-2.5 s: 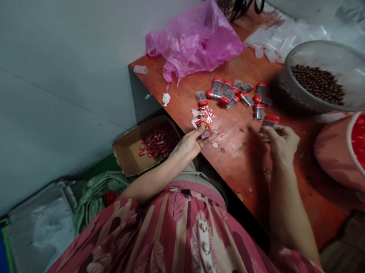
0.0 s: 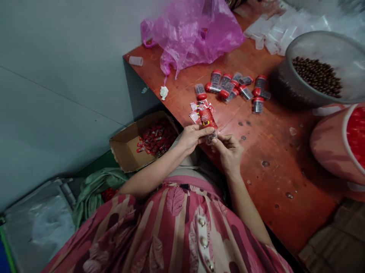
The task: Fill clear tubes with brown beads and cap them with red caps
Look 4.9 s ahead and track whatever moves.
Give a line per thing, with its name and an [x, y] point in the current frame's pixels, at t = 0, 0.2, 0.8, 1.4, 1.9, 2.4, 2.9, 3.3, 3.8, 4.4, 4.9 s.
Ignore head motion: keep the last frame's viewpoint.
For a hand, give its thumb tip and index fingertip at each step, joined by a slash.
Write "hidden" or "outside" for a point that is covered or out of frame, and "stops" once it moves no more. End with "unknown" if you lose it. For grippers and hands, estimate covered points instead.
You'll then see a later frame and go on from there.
red-capped tube of beads: [210, 134] [210, 134] [206, 133] [207, 130] [201, 133] hidden hidden hidden hidden hidden hidden
red-capped tube of beads: [258, 105] [258, 105] [258, 105] [258, 105] [258, 105] [258, 105] [258, 105] [258, 105] [258, 105] [249, 111] [217, 134]
red printed label sleeve: [207, 119] [207, 118] [204, 120] [206, 121] [200, 126] hidden hidden hidden hidden hidden hidden
red printed label sleeve: hidden hidden hidden hidden hidden hidden hidden [204, 115] [208, 121] [200, 119] [206, 118]
left hand: [215, 128]/[212, 129] [216, 129]/[212, 133] [209, 126]/[207, 133] [206, 128]/[207, 135] [204, 131]/[202, 137] [164, 127]/[170, 130] [201, 115]/[205, 111] [200, 111]/[204, 111] [211, 117]/[209, 121] [206, 112]/[202, 119] unknown
right hand: [213, 140]/[218, 139] [214, 136]/[217, 138] [210, 138]/[214, 140] [212, 137]/[215, 141] [203, 140]/[209, 140] [200, 136]/[203, 136] [211, 132]/[211, 134] [210, 117]/[212, 118] [213, 117]/[215, 110] [244, 115]/[246, 119] [214, 140]/[215, 138]

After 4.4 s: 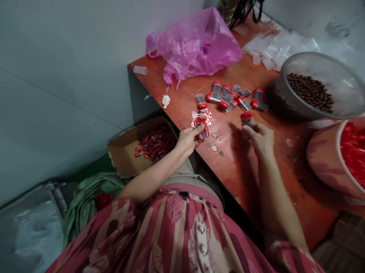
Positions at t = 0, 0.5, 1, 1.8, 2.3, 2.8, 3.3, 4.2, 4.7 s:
red-capped tube of beads: [248, 122] [217, 144] [217, 143] [209, 151] [209, 153] [209, 141] [213, 144] [208, 143] [207, 142]
red printed label sleeve: [201, 129] [207, 128] [214, 127] [214, 136] [214, 138] [207, 126] [211, 126] [204, 127] [205, 132]
right hand: [243, 126]/[245, 129] [214, 150]/[215, 148] [214, 149]/[216, 147] [224, 140]/[225, 135] [231, 125]/[222, 130] [210, 149]/[212, 148] [214, 149]/[215, 150] [208, 149]/[211, 152] [208, 149]/[214, 149]

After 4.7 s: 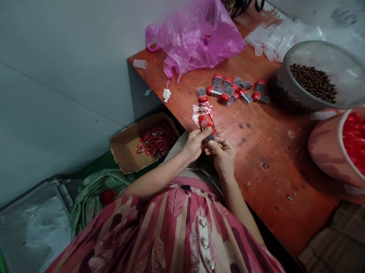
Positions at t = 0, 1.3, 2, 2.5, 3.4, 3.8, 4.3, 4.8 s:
red-capped tube of beads: [261, 98] [261, 98] [261, 98] [261, 98] [220, 132] [213, 135] stops
red printed label sleeve: hidden hidden [205, 113] [213, 127] [201, 120] [210, 121] [216, 120] [215, 120]
left hand: [214, 127]/[217, 135] [169, 132]/[173, 134] [203, 116]/[207, 114] [215, 134]/[208, 137] [202, 115]/[202, 119] [214, 117]/[210, 125] [223, 127]/[214, 135] [223, 131]/[216, 137]
right hand: [210, 141]/[215, 141] [195, 137]/[201, 138] [214, 124]/[219, 121] [215, 129]/[213, 120] [219, 138]/[218, 141] [212, 140]/[211, 144] [215, 140]/[213, 144] [214, 138]/[212, 144]

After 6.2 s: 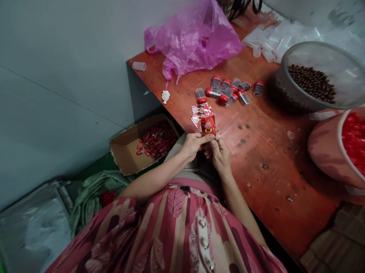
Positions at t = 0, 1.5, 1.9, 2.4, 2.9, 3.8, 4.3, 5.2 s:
red-capped tube of beads: [244, 98] [244, 98] [244, 98] [244, 98] [243, 107] [216, 131] [215, 132] [209, 134]
red printed label sleeve: hidden [202, 116] [216, 117] [210, 125] [196, 115] [212, 114] [213, 114] [204, 119]
left hand: [215, 134]/[208, 141] [199, 118]/[202, 117] [212, 125]/[214, 120] [212, 129]/[205, 134] [197, 113]/[197, 116] [218, 119]/[212, 127] [221, 123]/[214, 130] [216, 126]/[214, 132]

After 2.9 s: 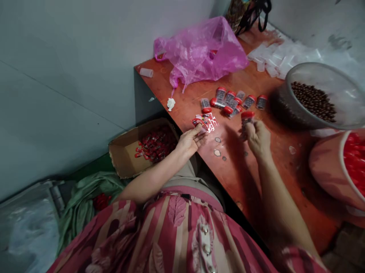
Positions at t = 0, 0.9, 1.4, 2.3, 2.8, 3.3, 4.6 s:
red-capped tube of beads: [248, 121] [221, 143] [219, 144] [214, 146] [216, 148] [216, 149] hidden
red printed label sleeve: [200, 126] [217, 127] [218, 127] [209, 131] [214, 131] [213, 136] hidden
left hand: [201, 124]/[201, 127] [224, 133]/[217, 139] [226, 137]/[218, 143] [222, 139]/[218, 144] [224, 142]/[223, 146] [220, 142]/[214, 149] [172, 137]/[168, 133]
right hand: [244, 125]/[243, 128] [220, 148]/[218, 150] [220, 148]/[217, 149] [214, 149]/[213, 152] [220, 148]/[216, 155] [218, 150]/[213, 157] [208, 152]/[209, 155]

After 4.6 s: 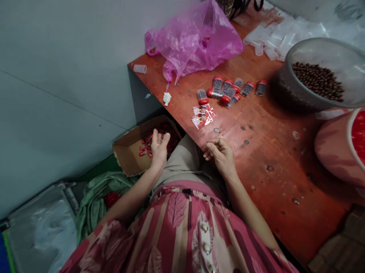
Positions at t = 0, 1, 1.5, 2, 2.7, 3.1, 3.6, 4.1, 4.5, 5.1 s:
red-capped tube of beads: [261, 88] [261, 88] [263, 84] [262, 89] [213, 139] [218, 138] [217, 139] [211, 134] [199, 136] hidden
red printed label sleeve: hidden [210, 122] [207, 125] [200, 120] [212, 121] [217, 122] [214, 122] [207, 121] [195, 128] hidden
left hand: [170, 131]/[167, 127] [209, 121]/[208, 117] [209, 128]/[206, 132] [203, 117]/[200, 123] [214, 122]/[210, 125] [222, 130]/[216, 135] [219, 131]/[217, 136] [216, 128]/[212, 133] [199, 135]/[200, 138] [202, 121]/[205, 117]
right hand: [206, 142]/[208, 145] [214, 117]/[217, 111] [261, 81]/[263, 88] [257, 95]/[259, 98] [211, 144]/[214, 144] [215, 141]/[217, 142] [215, 142]/[216, 145] [212, 144]/[215, 136] [205, 142]/[212, 139] [208, 139]/[210, 141]

